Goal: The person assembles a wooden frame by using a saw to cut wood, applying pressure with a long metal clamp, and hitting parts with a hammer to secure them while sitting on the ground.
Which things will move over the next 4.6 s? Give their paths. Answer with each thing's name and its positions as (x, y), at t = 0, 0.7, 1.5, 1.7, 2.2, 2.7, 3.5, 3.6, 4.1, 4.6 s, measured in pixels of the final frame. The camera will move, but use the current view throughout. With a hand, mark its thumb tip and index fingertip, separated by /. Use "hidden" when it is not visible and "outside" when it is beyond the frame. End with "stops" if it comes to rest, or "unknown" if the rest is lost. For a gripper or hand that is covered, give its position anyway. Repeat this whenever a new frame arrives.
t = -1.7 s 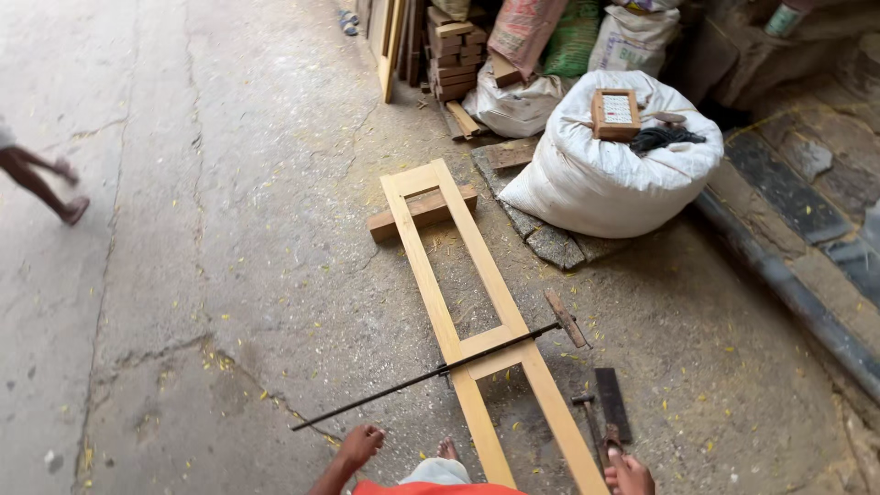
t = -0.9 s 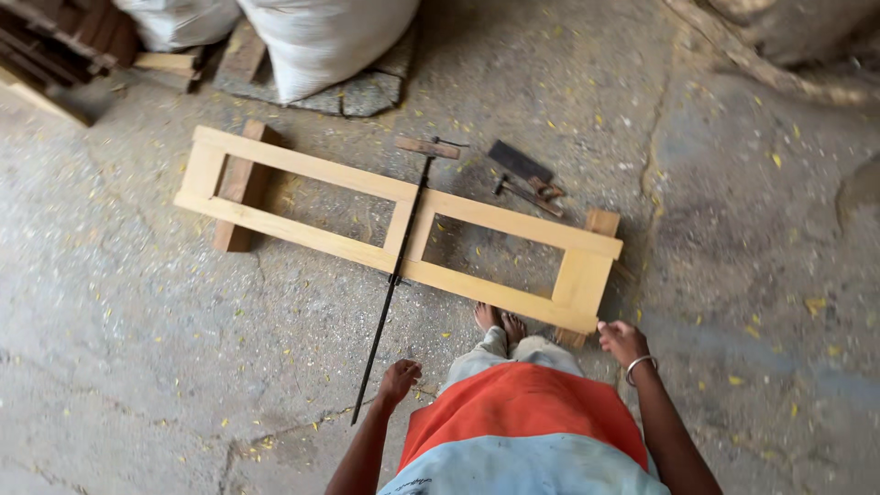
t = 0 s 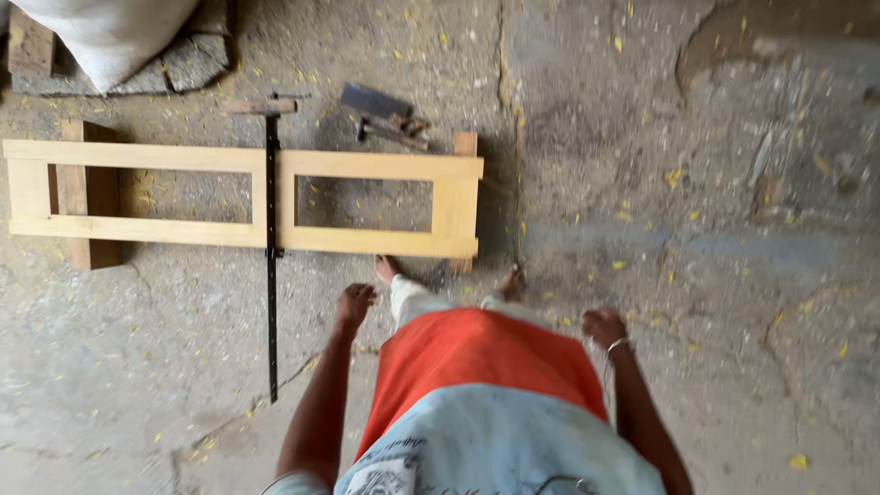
long metal bar clamp with wooden block: (271, 234) (271, 234) (271, 234) (271, 234) (271, 234) (271, 234) (282, 181) (282, 183) (282, 180) (346, 190)
left hand: (375, 278)/(377, 280) (472, 219)/(468, 225) (449, 176)/(456, 180) (481, 178)/(485, 183) (486, 77)/(497, 89) (301, 103)/(311, 105) (259, 191)/(277, 181) (260, 197)/(277, 192) (267, 203)/(275, 202) (333, 200)/(345, 195)
right hand: (579, 301)/(579, 308) (673, 219)/(671, 231) outside outside outside outside (245, 106)/(242, 97) (240, 111)/(233, 103) (243, 108)/(234, 104) (312, 108)/(305, 101)

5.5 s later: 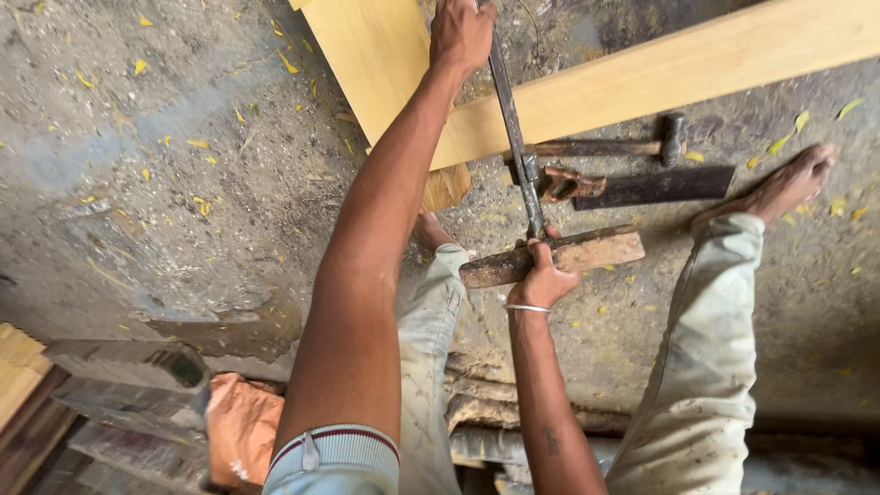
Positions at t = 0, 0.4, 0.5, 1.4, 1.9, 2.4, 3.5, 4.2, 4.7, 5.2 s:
long metal bar clamp with wooden block: (499, 76) (516, 86) (517, 69) (517, 94) (511, 99) (498, 84) (492, 83) (479, 63) (475, 15) (478, 16)
left hand: (491, 1)/(481, 4) (497, 7)/(488, 24) (483, 32)/(484, 62) (515, 157)/(504, 141) (426, 191)/(413, 182) (406, 228)/(397, 221) (454, 194)/(442, 187) (415, 73)/(381, 28) (406, 32)/outside (402, 41)/outside
right hand: (536, 239)/(565, 229) (548, 247)/(572, 238) (549, 244)/(573, 232) (546, 235)/(568, 227) (547, 223)/(561, 238) (550, 233)/(548, 233) (528, 236)/(552, 246) (507, 212)/(526, 215) (507, 197)/(522, 201) (513, 217)/(534, 214)

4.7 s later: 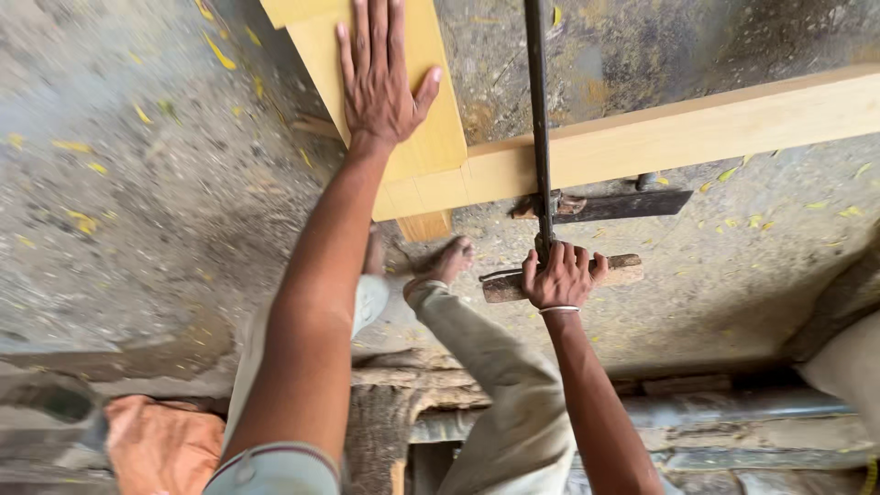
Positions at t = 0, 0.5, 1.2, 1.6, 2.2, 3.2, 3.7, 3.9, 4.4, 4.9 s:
long metal bar clamp with wooden block: (538, 76) (536, 70) (510, 142) (564, 115) (560, 94) (556, 87) (546, 111) (541, 121) (538, 130) (541, 138)
left hand: (435, 71)/(391, 9) (438, 88)/(394, 23) (421, 99)/(382, 43) (462, 141)/(467, 115) (562, 212)/(553, 214) (565, 211)/(547, 217) (564, 212)/(545, 219) (563, 218)/(548, 221) (559, 224)/(548, 225) (550, 228)/(549, 237)
right hand: (537, 252)/(552, 255) (537, 267)/(556, 262) (595, 357)/(612, 365) (510, 276)/(503, 265) (522, 312)/(529, 311) (506, 279)/(510, 278) (523, 309)/(517, 307) (535, 317)/(531, 313) (547, 326)/(550, 320) (568, 268)/(564, 266)

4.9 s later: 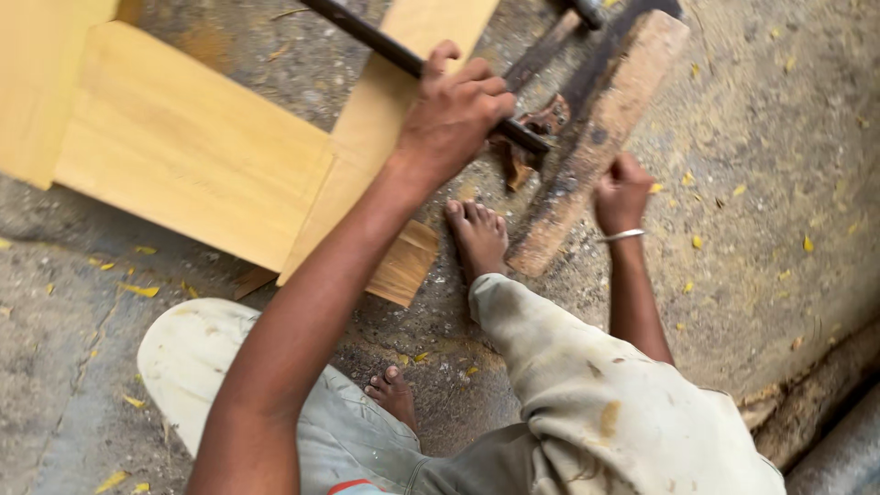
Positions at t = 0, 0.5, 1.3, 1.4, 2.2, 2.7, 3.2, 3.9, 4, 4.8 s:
long metal bar clamp with wooden block: (385, 45) (296, 8) (303, 23) (334, 25) outside stops
hand saw with wooden handle: (584, 80) (584, 80) (640, 116) (646, 134) (801, 208) outside hidden hidden hidden hidden
left hand: (488, 102)/(501, 114) (502, 114)/(504, 114) (485, 115)/(499, 116) (490, 110)/(501, 115) (505, 244)/(504, 155) outside outside unknown
right hand: (614, 160)/(607, 164) (502, 191)/(507, 176) (574, 220)/(578, 211) (570, 209)/(574, 200) (816, 293)/(814, 283) unknown

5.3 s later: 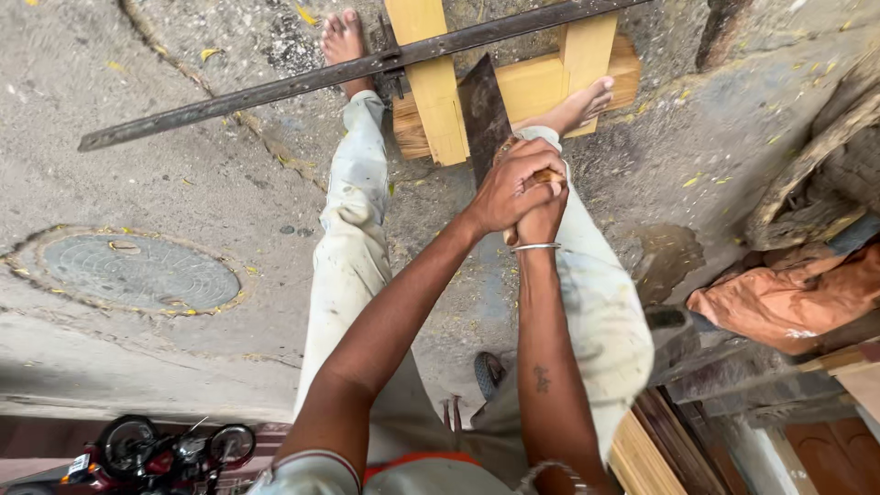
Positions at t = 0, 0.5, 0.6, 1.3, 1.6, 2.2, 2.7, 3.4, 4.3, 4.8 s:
hand saw with wooden handle: (491, 138) (486, 97) (484, 91) (503, 107) (494, 114) (475, 82) (475, 117) (473, 96) (483, 129) (468, 119)
left hand: (555, 194)/(557, 180) (542, 141)/(543, 134) (537, 145)/(535, 140) (571, 161)/(565, 161) (551, 157)/(541, 157) (524, 116)/(518, 123) (524, 142)/(519, 142) (516, 101)/(511, 111) (537, 172)/(528, 179) (520, 148)/(514, 151)
right hand: (532, 170)/(530, 168) (519, 135)/(515, 137) (519, 143)/(514, 148) (535, 171)/(537, 168) (528, 164)/(523, 168) (509, 143)/(504, 150) (507, 142)/(500, 150) (502, 135)/(495, 150) (522, 181)/(515, 192) (510, 160)/(503, 169)

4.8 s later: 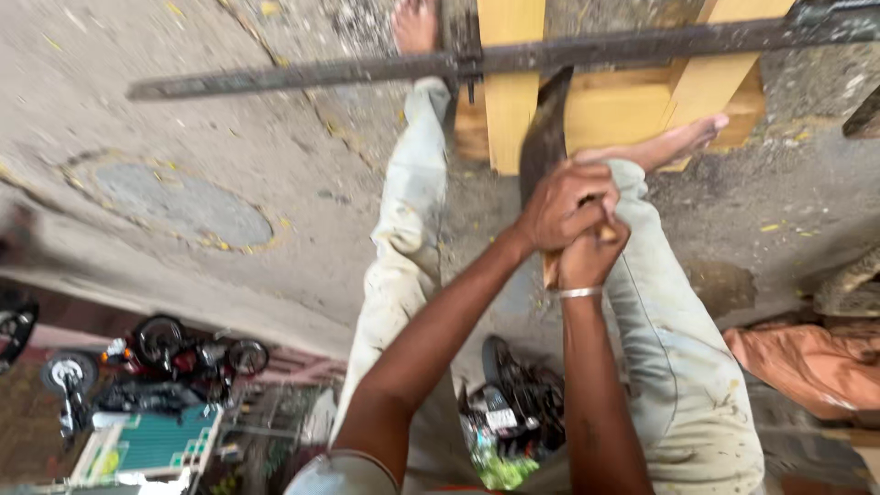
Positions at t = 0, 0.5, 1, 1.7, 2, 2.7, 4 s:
hand saw with wooden handle: (545, 154) (558, 149) (550, 157) (577, 152) (571, 151) (565, 158) (580, 143)
left hand: (603, 211)/(593, 208) (621, 191)/(618, 186) (607, 224)/(601, 222) (624, 246)/(628, 229) (630, 234)/(620, 223) (621, 262)/(613, 251) (653, 231)/(653, 219)
right hand: (585, 208)/(574, 215) (596, 187)/(595, 181) (585, 217)/(576, 226) (597, 199)/(590, 203) (585, 193)/(581, 197) (581, 218)/(579, 220) (614, 197)/(613, 195)

